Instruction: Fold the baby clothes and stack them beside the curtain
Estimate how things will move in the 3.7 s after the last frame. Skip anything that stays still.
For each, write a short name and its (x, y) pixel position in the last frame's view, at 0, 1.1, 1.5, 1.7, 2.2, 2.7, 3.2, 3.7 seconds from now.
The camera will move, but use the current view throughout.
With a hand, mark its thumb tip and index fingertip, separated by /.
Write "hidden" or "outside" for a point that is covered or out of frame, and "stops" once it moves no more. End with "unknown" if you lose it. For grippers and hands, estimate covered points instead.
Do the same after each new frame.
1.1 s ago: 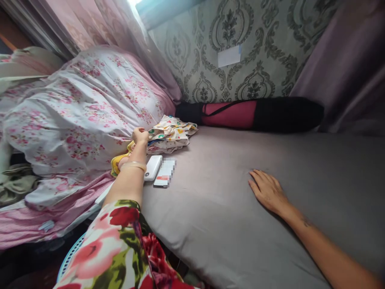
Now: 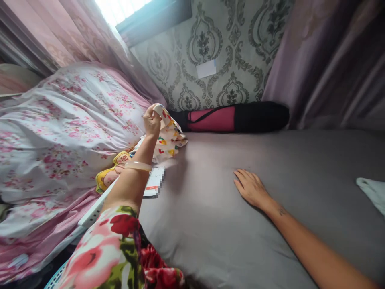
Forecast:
white baby shirt with colorful letter print: (168, 135) (230, 161) (249, 164) (287, 183) (273, 210) (271, 211) (292, 198) (286, 200)
left hand: (159, 106)/(160, 106) (238, 140)/(236, 135) (236, 146)/(239, 145) (241, 142)/(243, 142) (257, 161)/(258, 165) (256, 157)/(254, 167) (239, 145)/(253, 163) (259, 161)/(257, 165)
right hand: (237, 181)/(234, 173) (255, 163)/(252, 148) (304, 149)/(288, 146) (369, 147)/(349, 141) (314, 176)/(309, 179) (264, 167)/(258, 167) (330, 154)/(330, 155) (327, 155)/(325, 157)

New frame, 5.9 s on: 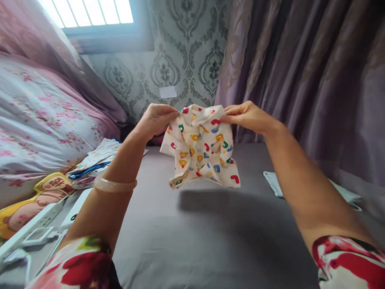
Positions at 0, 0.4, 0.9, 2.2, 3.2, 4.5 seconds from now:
white baby shirt with colorful letter print: (202, 149) (199, 140) (204, 147) (201, 145) (197, 205) (202, 198)
right hand: (219, 120)/(219, 120) (220, 115)/(220, 116) (219, 114)/(219, 116) (222, 107)/(219, 112) (282, 90)/(269, 92) (211, 154)/(213, 155)

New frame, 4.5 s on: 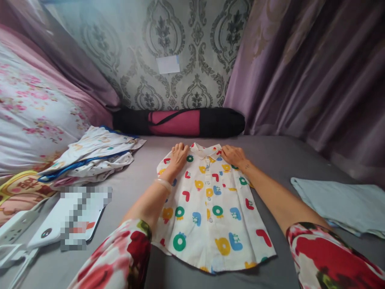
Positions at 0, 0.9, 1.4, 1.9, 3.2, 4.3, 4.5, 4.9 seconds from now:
white baby shirt with colorful letter print: (209, 205) (209, 194) (209, 194) (210, 193) (208, 195) stops
left hand: (185, 151)/(187, 151) (193, 148)/(192, 149) (185, 149)/(179, 155) (171, 154)/(165, 155) (178, 155)/(179, 153) (177, 162)/(177, 157) (175, 167)/(173, 159) (189, 202)/(188, 187)
right hand: (222, 151)/(224, 152) (216, 150)/(216, 150) (226, 149)/(231, 157) (232, 156)/(238, 156) (237, 157)/(236, 156) (243, 164)/(244, 158) (238, 168)/(240, 160) (218, 203)/(216, 186)

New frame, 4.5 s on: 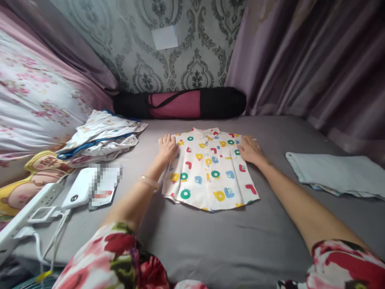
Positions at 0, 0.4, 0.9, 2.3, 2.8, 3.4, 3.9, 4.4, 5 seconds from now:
left hand: (178, 146)/(175, 139) (192, 175)/(191, 163) (170, 174)/(167, 169) (172, 184)/(171, 173) (170, 189)/(170, 185) (204, 169)/(203, 159) (199, 196)/(196, 173) (214, 182)/(213, 170) (215, 190)/(212, 173)
right hand: (238, 145)/(240, 138) (217, 174)/(216, 161) (248, 176)/(248, 167) (250, 183)/(250, 182) (251, 189)/(246, 181) (222, 154)/(222, 145) (220, 190)/(216, 173) (218, 170)/(211, 171) (207, 139)/(212, 134)

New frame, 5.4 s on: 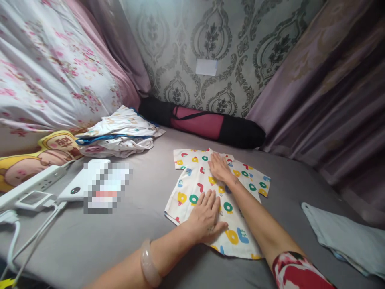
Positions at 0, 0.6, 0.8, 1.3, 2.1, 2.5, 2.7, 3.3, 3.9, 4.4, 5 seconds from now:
left hand: (229, 225)/(220, 198) (228, 228)/(215, 193) (226, 227)/(219, 198) (221, 220)/(229, 220) (245, 195)/(246, 199) (272, 196)/(264, 189) (272, 192)/(264, 188) (261, 176)/(261, 178) (227, 166)/(225, 166) (227, 172)/(225, 160) (246, 241)/(251, 228)
right hand: (210, 161)/(212, 155) (216, 163)/(217, 157) (227, 178)/(231, 170) (239, 226)/(235, 204) (259, 242)/(246, 239) (270, 227)/(272, 227) (268, 229)/(268, 228) (267, 235)/(262, 217) (258, 243)/(246, 219) (253, 238)/(243, 230) (242, 201)/(237, 188)

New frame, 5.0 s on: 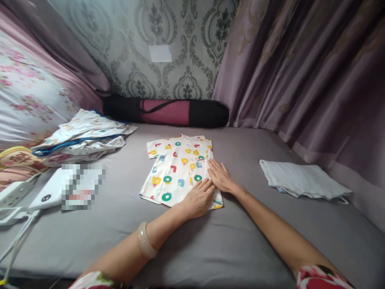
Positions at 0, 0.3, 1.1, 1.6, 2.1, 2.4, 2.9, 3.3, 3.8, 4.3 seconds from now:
left hand: (212, 198)/(217, 188) (212, 202)/(220, 191) (213, 198)/(218, 192) (194, 186)/(201, 184) (192, 179)/(198, 179) (185, 177)/(191, 175) (155, 168)/(157, 167) (154, 173)/(152, 174) (153, 175)/(150, 178) (150, 183)/(149, 182)
right hand: (209, 170)/(207, 162) (201, 157)/(202, 151) (193, 145)/(196, 139) (190, 145)/(190, 139) (205, 163)/(208, 155) (203, 176)/(206, 166) (201, 196)/(203, 181) (195, 176)/(197, 180) (150, 150)/(151, 152) (150, 151)/(150, 149)

